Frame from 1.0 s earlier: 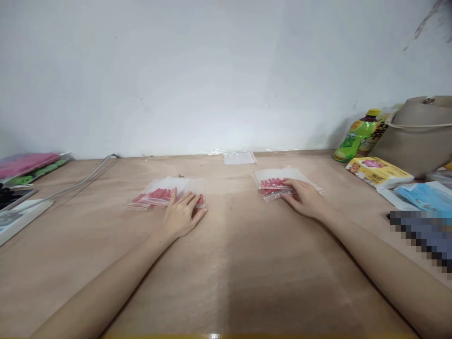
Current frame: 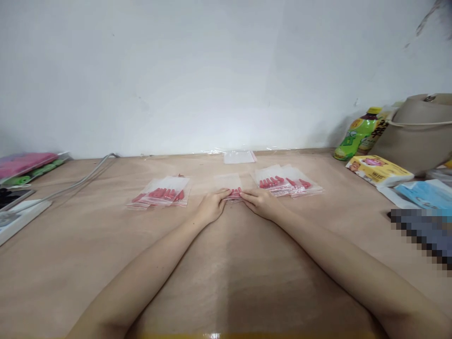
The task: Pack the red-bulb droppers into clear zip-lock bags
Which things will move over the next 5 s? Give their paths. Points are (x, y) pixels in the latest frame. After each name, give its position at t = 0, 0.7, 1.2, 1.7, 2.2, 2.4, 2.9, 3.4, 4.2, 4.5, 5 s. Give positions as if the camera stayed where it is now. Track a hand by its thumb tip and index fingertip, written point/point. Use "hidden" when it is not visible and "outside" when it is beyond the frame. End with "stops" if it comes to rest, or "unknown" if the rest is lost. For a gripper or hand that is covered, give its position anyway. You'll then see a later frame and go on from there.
clear zip-lock bag of red droppers: (230, 188) (228, 190) (228, 191) (232, 191) (232, 189) (231, 190) (230, 190) (219, 191) (242, 181) (275, 175) (286, 177)
clear zip-lock bag of red droppers: (165, 189) (165, 189) (165, 189) (165, 189) (165, 189) (165, 189) (165, 189) (165, 189) (165, 189) (165, 190) (208, 190)
left hand: (227, 198)/(235, 192) (236, 204)/(238, 203) (237, 205)/(240, 204) (222, 204)/(225, 203) (221, 202)/(224, 203) (221, 203)/(223, 203) (222, 202)/(225, 201) (206, 197)/(209, 198) (216, 204)/(210, 184) (180, 210)/(175, 190) (215, 200)/(220, 194)
right hand: (246, 199)/(239, 197) (243, 202)/(240, 201) (242, 203)/(240, 204) (248, 199)/(245, 200) (226, 200)/(228, 203) (226, 200)/(228, 203) (238, 201)/(236, 203) (270, 195)/(269, 198) (256, 186)/(249, 184) (295, 182)/(295, 180) (245, 204)/(244, 199)

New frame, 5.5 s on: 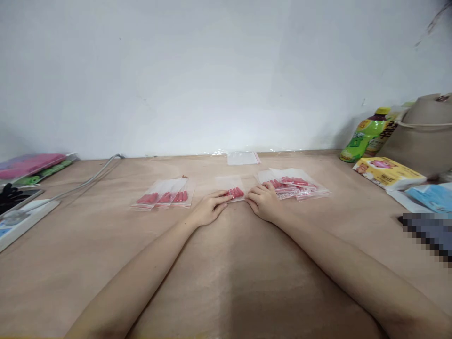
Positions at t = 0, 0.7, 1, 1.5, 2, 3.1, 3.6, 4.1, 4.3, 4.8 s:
clear zip-lock bag of red droppers: (231, 189) (233, 190) (234, 189) (234, 193) (245, 187) (263, 181) stops
clear zip-lock bag of red droppers: (167, 193) (167, 193) (167, 193) (167, 193) (167, 193) (219, 192) (228, 194) stops
left hand: (227, 204)/(234, 196) (243, 201)/(246, 202) (244, 200)/(244, 203) (222, 203)/(221, 205) (218, 204)/(215, 191) (234, 199)/(236, 195) (227, 209)/(229, 199) (229, 208)/(232, 198) (229, 209)/(231, 198) (228, 208)/(230, 204)
right hand: (248, 197)/(247, 200) (247, 200)/(249, 202) (247, 201)/(250, 203) (251, 201)/(252, 204) (258, 189)/(254, 192) (250, 202)/(245, 198) (244, 201)/(242, 201) (249, 200)/(247, 204) stops

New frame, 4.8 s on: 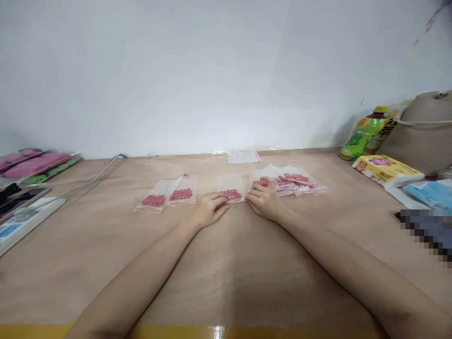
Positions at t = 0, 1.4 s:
left hand: (228, 205)/(230, 202) (220, 201)/(219, 204)
right hand: (249, 196)/(249, 201) (225, 199)/(227, 202)

